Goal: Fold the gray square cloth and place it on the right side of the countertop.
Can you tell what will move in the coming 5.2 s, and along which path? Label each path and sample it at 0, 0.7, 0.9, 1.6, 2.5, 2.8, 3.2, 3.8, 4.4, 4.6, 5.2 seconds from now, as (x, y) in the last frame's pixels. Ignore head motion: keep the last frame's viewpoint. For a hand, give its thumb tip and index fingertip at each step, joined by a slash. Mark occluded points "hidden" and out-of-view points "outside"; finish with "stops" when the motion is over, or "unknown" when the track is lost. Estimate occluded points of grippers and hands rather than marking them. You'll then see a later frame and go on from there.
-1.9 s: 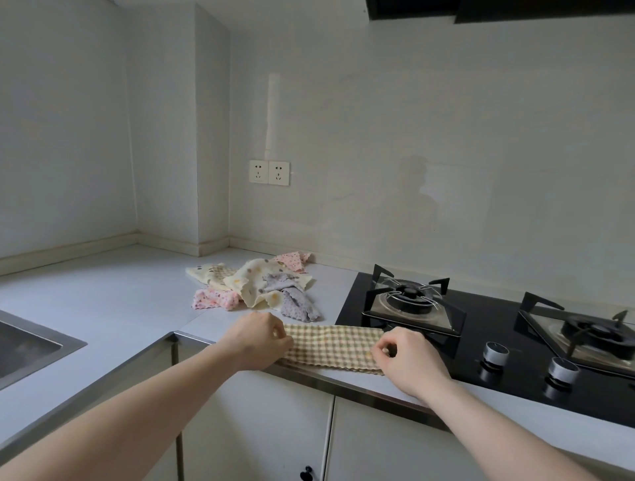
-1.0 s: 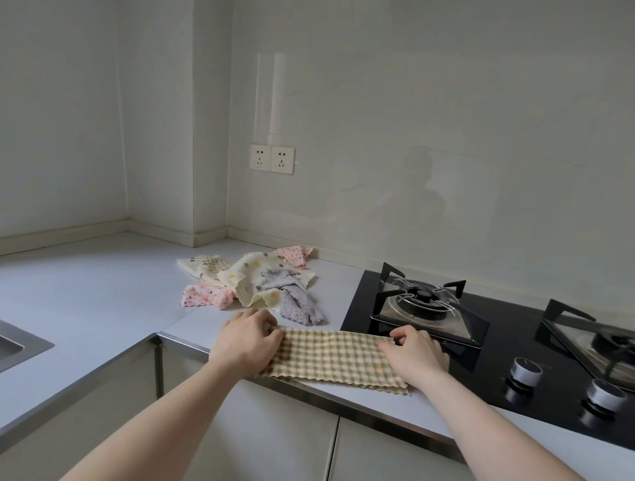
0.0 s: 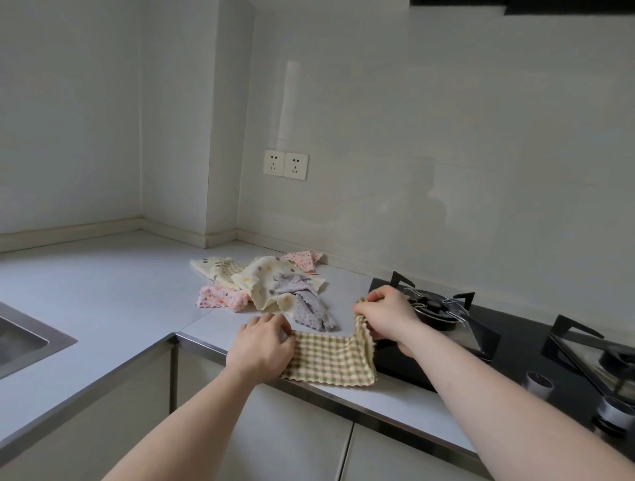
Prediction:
green checkered cloth: (332, 357) (316, 358) (318, 357) (311, 347) (313, 339) (313, 341) (314, 340) (317, 338) (321, 331) (359, 305) (616, 163)
left hand: (291, 333)/(290, 331) (295, 323)/(290, 331) (301, 334)/(294, 329) (289, 330)/(287, 321) (285, 332)/(295, 331) (285, 330)/(291, 337) (295, 336)/(286, 322) (293, 338)/(292, 324) (295, 344)/(291, 340) (323, 333)/(320, 326) (522, 209)/(499, 236)
right hand: (356, 307)/(364, 301) (324, 316)/(327, 312) (339, 333)/(349, 322) (324, 328)/(329, 321) (339, 343)/(330, 336) (338, 333)/(332, 344) (329, 338)/(338, 334) (330, 346)/(333, 340) (328, 359)/(327, 347) (366, 349)/(364, 335) (611, 226)/(613, 247)

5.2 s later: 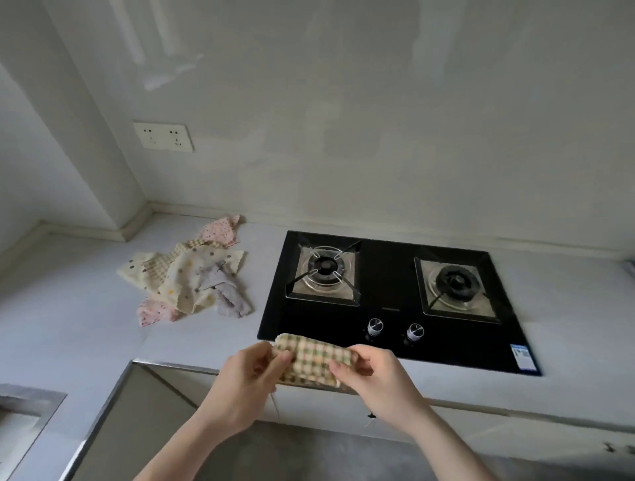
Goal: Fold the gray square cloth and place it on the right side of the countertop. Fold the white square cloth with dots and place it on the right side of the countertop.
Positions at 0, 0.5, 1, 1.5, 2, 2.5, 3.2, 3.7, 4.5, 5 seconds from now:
green checkered cloth: (314, 360) (472, 325) outside outside outside outside outside outside hidden hidden
left hand: (289, 351)/(272, 376) (431, 310)/(423, 323) (588, 312)/(585, 318) (592, 320)/(589, 319) (600, 311)/(585, 303) (603, 302)/(587, 292) (592, 304)/(579, 297) (540, 345)/(527, 335) (308, 429)/(299, 417) (221, 357)/(216, 344)
right hand: (331, 362)/(333, 369) (476, 343)/(472, 344) outside/(630, 356) outside outside outside (632, 287)/(625, 303) (536, 316)/(529, 299) (348, 353)/(333, 326) (277, 317)/(268, 297)

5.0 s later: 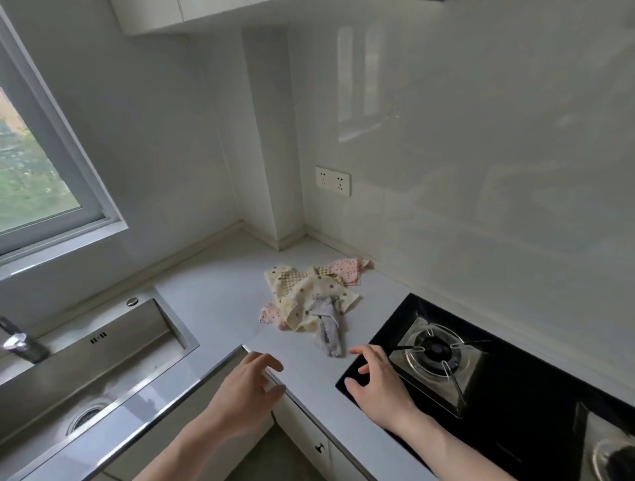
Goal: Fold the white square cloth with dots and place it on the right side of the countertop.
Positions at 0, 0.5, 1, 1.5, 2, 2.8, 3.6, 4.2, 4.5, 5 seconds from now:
gray speckled cloth: (326, 323) (326, 323) (326, 323) (336, 333) (322, 351) (309, 371) (299, 387) (309, 410) (324, 393) (332, 369)
left hand: (284, 385)/(285, 371) (264, 341)/(269, 333) (282, 348)/(285, 337) (285, 355)/(288, 337) (279, 371)/(275, 365) (281, 390)/(286, 373) (257, 373)/(273, 370) (272, 371)/(269, 379) (284, 359)/(282, 358) (289, 335)/(294, 340)
right hand: (347, 377)/(347, 353) (319, 357)/(324, 338) (318, 354)/(322, 346) (336, 346)/(334, 356) (316, 383)/(315, 389) (302, 376)/(296, 383) (317, 397)/(317, 407) (327, 410)/(334, 417) (345, 389)/(350, 400) (362, 361)/(357, 363)

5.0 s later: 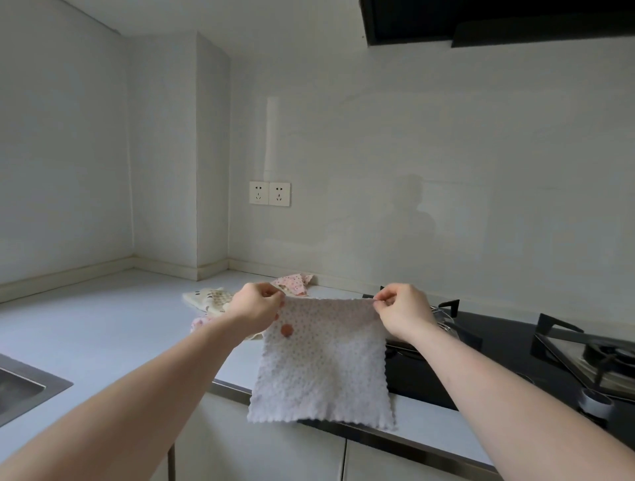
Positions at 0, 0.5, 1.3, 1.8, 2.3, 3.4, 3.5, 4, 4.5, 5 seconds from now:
gray speckled cloth: (324, 361) (324, 371) (326, 373) (323, 373) (325, 374) (301, 368) (299, 372) (302, 370) (298, 374) (300, 356)
left hand: (278, 293)/(285, 301) (274, 342)/(276, 347) (270, 361)/(268, 351) (277, 349)/(264, 337) (284, 354)/(270, 348) (258, 352)/(269, 349) (258, 352)/(271, 349) (276, 346)/(271, 346) (278, 356)/(273, 346) (282, 361)/(274, 341)
right hand: (378, 303)/(374, 305) (377, 347)/(373, 350) (378, 362)/(383, 354) (379, 352)/(386, 345) (378, 358)/(381, 352) (297, 330)/(300, 326) (288, 339)/(289, 335) (322, 344)/(326, 338) (310, 365)/(308, 350) (319, 332)/(309, 332)

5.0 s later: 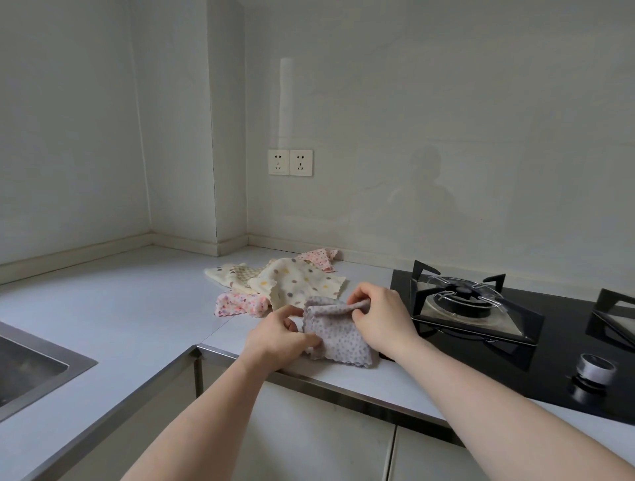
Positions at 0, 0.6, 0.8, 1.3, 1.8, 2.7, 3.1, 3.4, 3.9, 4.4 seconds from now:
gray speckled cloth: (337, 334) (331, 340) (332, 345) (336, 346) (332, 347) (433, 146) (618, 75) outside outside outside
left hand: (318, 339)/(308, 318) (316, 310)/(309, 334) (326, 316)/(311, 333) (317, 332)/(313, 328) (310, 339)/(301, 337) (380, 127)/(355, 176) (538, 80)/(524, 73) outside outside outside
right hand: (359, 308)/(349, 308) (355, 353)/(348, 353) (353, 355)/(346, 357) (358, 337)/(358, 318) (352, 345)/(357, 340) (499, 162)/(508, 175) outside outside unknown

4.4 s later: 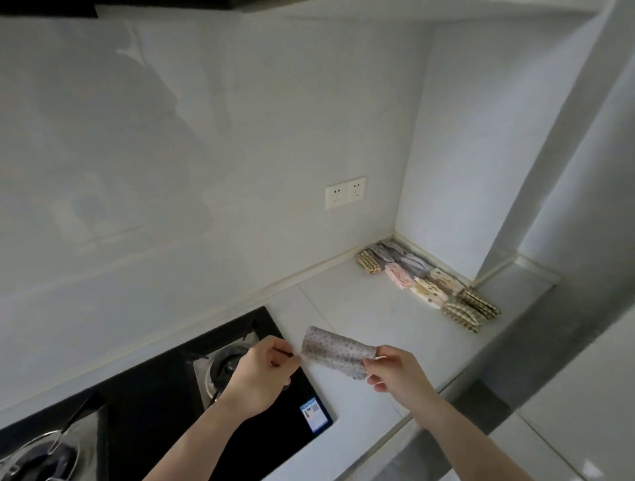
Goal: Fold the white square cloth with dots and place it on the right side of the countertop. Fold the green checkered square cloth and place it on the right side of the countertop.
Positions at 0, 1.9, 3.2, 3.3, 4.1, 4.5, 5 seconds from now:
gray speckled cloth: (338, 353) (390, 276) hidden hidden hidden hidden hidden
left hand: (300, 358)/(294, 351) (323, 329)/(321, 323) outside outside outside outside outside
right hand: (365, 361)/(367, 366) (393, 288)/(394, 301) outside outside outside outside outside

